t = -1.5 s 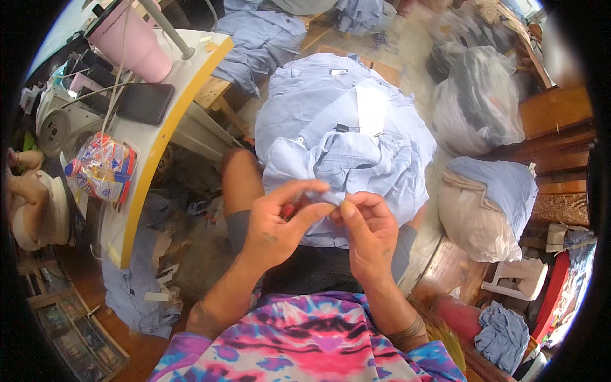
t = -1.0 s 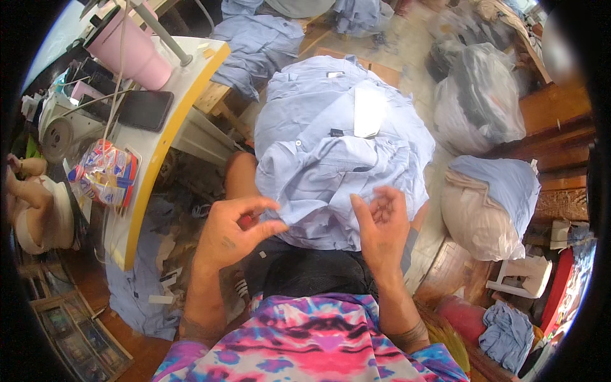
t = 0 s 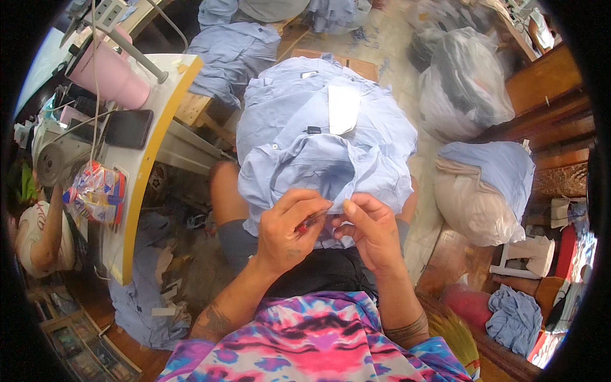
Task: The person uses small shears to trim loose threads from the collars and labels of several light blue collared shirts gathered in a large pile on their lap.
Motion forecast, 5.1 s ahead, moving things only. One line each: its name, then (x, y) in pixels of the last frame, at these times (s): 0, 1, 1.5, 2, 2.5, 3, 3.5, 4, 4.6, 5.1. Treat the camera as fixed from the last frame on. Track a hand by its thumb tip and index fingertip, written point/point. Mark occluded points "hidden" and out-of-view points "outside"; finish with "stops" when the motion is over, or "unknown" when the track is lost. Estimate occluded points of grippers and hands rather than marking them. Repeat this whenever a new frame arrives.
red-handled thread snips: (306, 223) (329, 219) (325, 219) (330, 221) (315, 233) (311, 238) (305, 238) (299, 230) (293, 227) (284, 232)
light blue collared shirt: (323, 174) (313, 175) stops
left hand: (320, 213)/(325, 203) (320, 218)/(345, 229) (314, 218)/(340, 232) (319, 226)/(334, 230) (328, 240)/(322, 211) (321, 247)/(329, 216) (313, 252)/(323, 226) (310, 244)/(319, 225) (300, 235)/(310, 217) (311, 232)/(308, 220)
right hand: (350, 204)/(340, 201) (355, 201)/(341, 202) (352, 204)/(338, 204) (348, 205)/(335, 206) (353, 206)/(340, 205) (357, 205)/(342, 215) (350, 209)/(334, 218) (346, 210)/(330, 222) (338, 218)/(327, 226) (331, 224)/(330, 211)

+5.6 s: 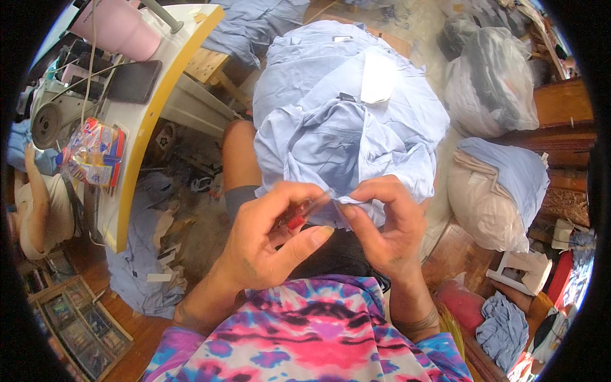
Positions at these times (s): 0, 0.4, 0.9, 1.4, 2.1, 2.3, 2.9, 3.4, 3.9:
red-handled thread snips: (300, 217) (311, 225) (308, 227) (315, 221) (328, 198) (320, 195) (334, 175) (329, 172) (338, 172)
light blue collared shirt: (342, 151) (341, 153) (339, 153) (347, 148) (325, 149) (317, 154) (321, 137) (324, 127) (351, 146)
left hand: (325, 232)/(324, 201) (321, 237)/(326, 196) (318, 241)/(323, 196) (322, 233)/(325, 191) (332, 218)/(329, 201) (332, 217)/(319, 200) (336, 185)/(328, 182) (341, 176)/(331, 169) (342, 189)/(333, 160)
right hand: (346, 208)/(354, 194) (347, 203)/(352, 192) (346, 204)/(348, 192) (350, 200)/(350, 188) (348, 171)/(353, 164) (337, 182)/(332, 172) (340, 175)/(343, 162) (353, 160)/(345, 162) (360, 159)/(351, 144)

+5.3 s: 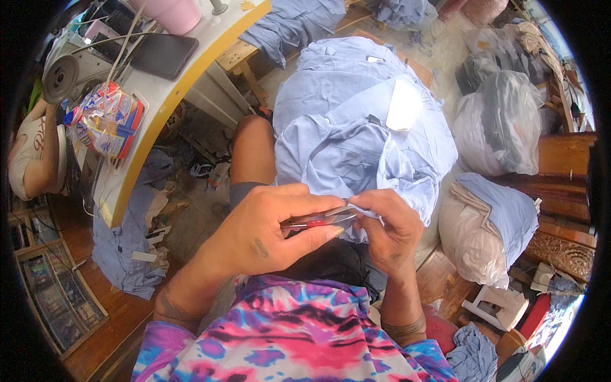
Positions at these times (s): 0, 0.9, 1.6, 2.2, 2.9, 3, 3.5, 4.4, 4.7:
light blue collared shirt: (355, 164) (356, 164) (360, 162) (359, 167) (358, 168) (357, 168) (363, 168) stops
left hand: (328, 238)/(337, 203) (332, 241)/(328, 220) (333, 238)/(338, 209) (327, 243)/(335, 210) (327, 248)/(330, 220) (327, 250)/(326, 227) (338, 234)/(335, 227) (340, 231)/(350, 217) (347, 237)/(350, 224)
right hand: (360, 216)/(354, 198) (352, 223)/(345, 206) (356, 219)/(351, 198) (357, 226)/(349, 205) (359, 225)/(345, 209) (357, 226)/(344, 211) (354, 220)/(343, 205) (360, 229)/(367, 213) (365, 224)/(369, 213)

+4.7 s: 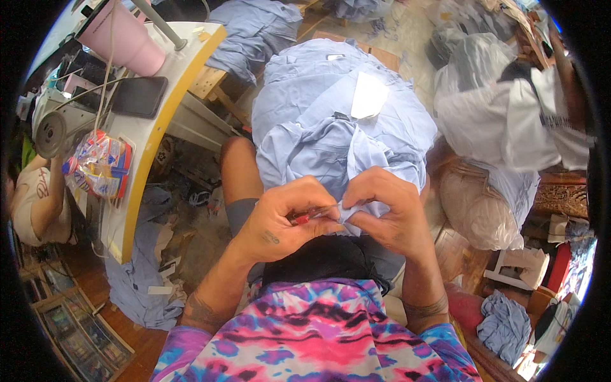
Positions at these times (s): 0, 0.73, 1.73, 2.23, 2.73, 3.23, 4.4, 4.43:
red-handled thread snips: (307, 216) (304, 199) (298, 211) (292, 204) (292, 223) (289, 218) (287, 208) (286, 210)
left hand: (335, 228)/(334, 215) (331, 215)/(330, 207) (327, 209)/(322, 202) (315, 212)/(316, 202) stops
right hand: (351, 213)/(350, 201) (347, 213)/(346, 200) (342, 206)/(341, 197) (334, 213)/(340, 208) (339, 226)/(339, 221) (351, 204)/(341, 201) (339, 199)/(333, 195) (340, 198)/(333, 194)

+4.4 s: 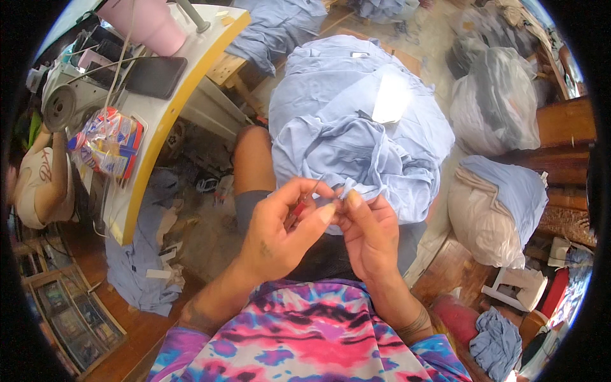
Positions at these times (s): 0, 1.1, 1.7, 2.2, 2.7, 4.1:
red-handled thread snips: (300, 205) (325, 209) (324, 207) (319, 196) (320, 179) (325, 167)
light blue collared shirt: (354, 164) (350, 166) (348, 164) (349, 161) (348, 162) (361, 148)
left hand: (325, 212)/(329, 196) (318, 220)/(330, 209) (312, 214)/(326, 207) (339, 199)/(336, 188) (344, 184)/(343, 192) (352, 171)/(353, 159)
right hand: (355, 198)/(349, 194) (352, 200)/(347, 192) (344, 204)/(346, 191) (358, 194)/(358, 190) (368, 190)/(370, 186) (381, 169)/(385, 173)

